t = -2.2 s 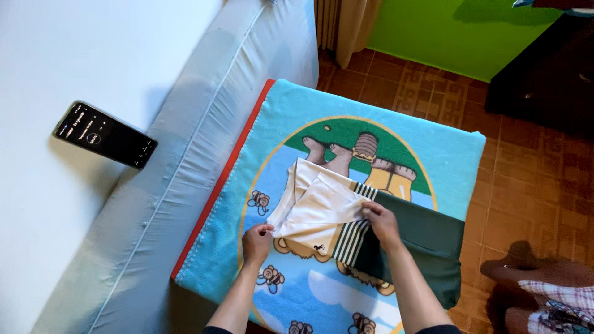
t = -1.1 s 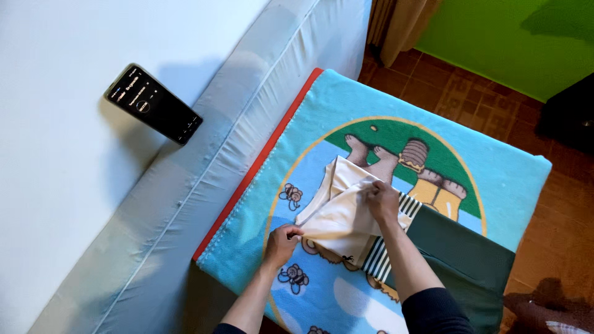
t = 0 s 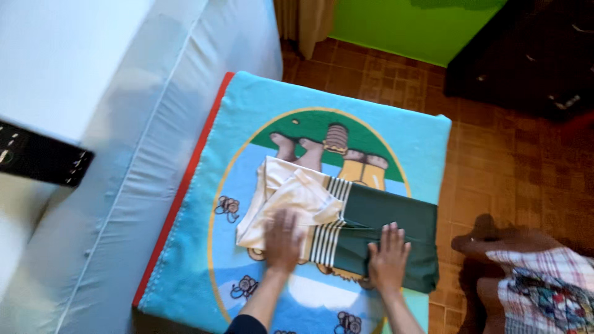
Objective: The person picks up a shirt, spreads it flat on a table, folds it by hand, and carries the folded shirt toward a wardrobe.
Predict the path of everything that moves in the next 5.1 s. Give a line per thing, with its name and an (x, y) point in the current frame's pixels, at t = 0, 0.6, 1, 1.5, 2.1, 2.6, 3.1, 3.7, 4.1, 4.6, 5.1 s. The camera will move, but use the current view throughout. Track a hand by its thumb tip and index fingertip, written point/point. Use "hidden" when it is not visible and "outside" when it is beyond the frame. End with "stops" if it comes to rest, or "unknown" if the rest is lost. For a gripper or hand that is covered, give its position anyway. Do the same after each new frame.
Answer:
left hand: (302, 232)/(293, 211) (344, 222)/(347, 218) (342, 220)/(343, 219) (357, 234)/(361, 216) (387, 261)/(383, 237) (417, 284)/(416, 259) (417, 285)/(416, 259) (322, 253)/(310, 236) (271, 282)/(280, 258) outside/(311, 329) outside/(323, 329)
right hand: (370, 244)/(385, 227) (433, 243)/(431, 234) (435, 242)/(436, 241) (404, 245)/(405, 234) (428, 279)/(399, 282) (445, 274)/(441, 273) (456, 277)/(447, 274) (463, 284)/(440, 269) (519, 279)/(479, 260) (590, 237)/(532, 231) (494, 180)/(459, 190)

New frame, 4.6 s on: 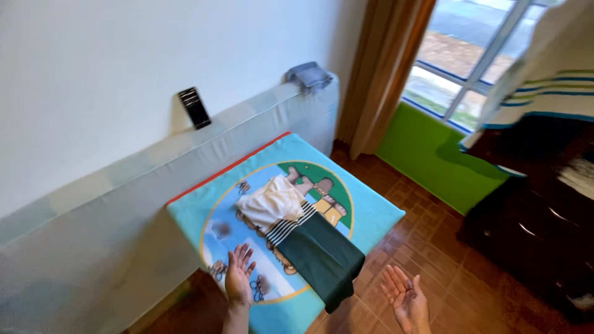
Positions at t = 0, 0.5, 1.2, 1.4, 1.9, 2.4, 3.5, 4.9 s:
white and dark green striped shirt: (301, 237) (301, 237) (301, 237) (301, 237) (304, 230) (316, 241) (315, 228) (299, 229)
left hand: (228, 253)/(242, 243) (243, 273)/(248, 267) (319, 300)/(325, 301) (335, 308)/(337, 306) (349, 300)/(330, 302) (369, 310)/(363, 312) (337, 270)/(341, 272) (319, 287)/(319, 292)
right hand: (419, 275)/(395, 267) (395, 239)/(376, 242) (388, 223)/(379, 235) (383, 232)/(377, 243) (372, 264)/(367, 260) (387, 283)/(384, 280) (378, 233)/(370, 239) (355, 246)/(358, 248)

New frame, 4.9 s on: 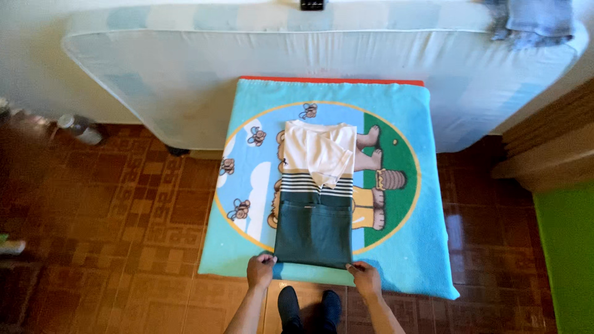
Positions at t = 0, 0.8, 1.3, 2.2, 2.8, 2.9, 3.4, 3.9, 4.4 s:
white and dark green striped shirt: (316, 195) (317, 190) (316, 196) (311, 221) (316, 212) (317, 205) (317, 201) (315, 189) (319, 194)
left hand: (277, 256)/(274, 260) (304, 222)/(297, 203) (283, 267)/(288, 249) (258, 273)/(257, 267) (275, 197)/(275, 197) (277, 186)/(277, 187) (284, 166)/(282, 168) (301, 188)/(303, 178) (285, 197)/(276, 183)
right hand: (346, 264)/(349, 269) (326, 231)/(334, 214) (344, 278)/(345, 249) (351, 278)/(351, 276) (360, 213)/(358, 211) (359, 203)/(359, 201) (354, 176)/(355, 177) (333, 192)/(335, 181) (351, 205)/(364, 191)

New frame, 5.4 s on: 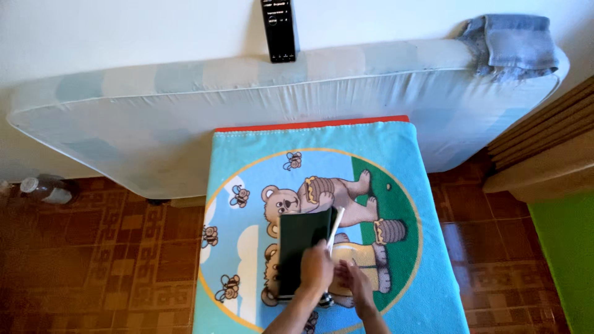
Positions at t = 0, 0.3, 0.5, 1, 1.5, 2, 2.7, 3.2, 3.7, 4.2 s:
white and dark green striped shirt: (306, 252) (325, 243) (314, 236) (308, 240) (309, 247) (310, 247) (314, 246) (314, 245) (312, 247) (311, 241)
left hand: (326, 248)/(327, 251) (302, 233)/(309, 231) (276, 232)/(280, 225) (270, 278)/(264, 278) (290, 254)/(290, 238) (282, 244)/(264, 228) (279, 221)/(265, 210) (272, 258)/(267, 248) (283, 249)/(283, 238) (278, 254)/(276, 221)
right hand: (351, 264)/(340, 261) (356, 255)/(337, 255) (353, 252)/(345, 252) (343, 282)/(346, 279) (320, 266)/(330, 246) (335, 246)/(353, 227) (349, 240)/(357, 228) (356, 257)/(371, 241) (347, 250)/(343, 231) (338, 251)/(344, 220)

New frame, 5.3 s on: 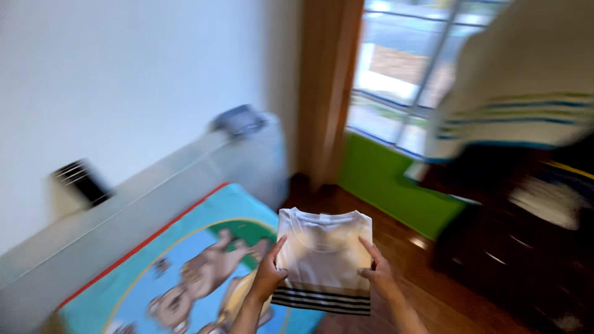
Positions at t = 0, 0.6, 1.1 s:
white and dark green striped shirt: (323, 261) (494, 323) (572, 330)
left hand: (285, 273)/(286, 235) (439, 301)/(461, 266) (512, 304)/(534, 271)
right hand: (360, 273)/(360, 239) outside outside

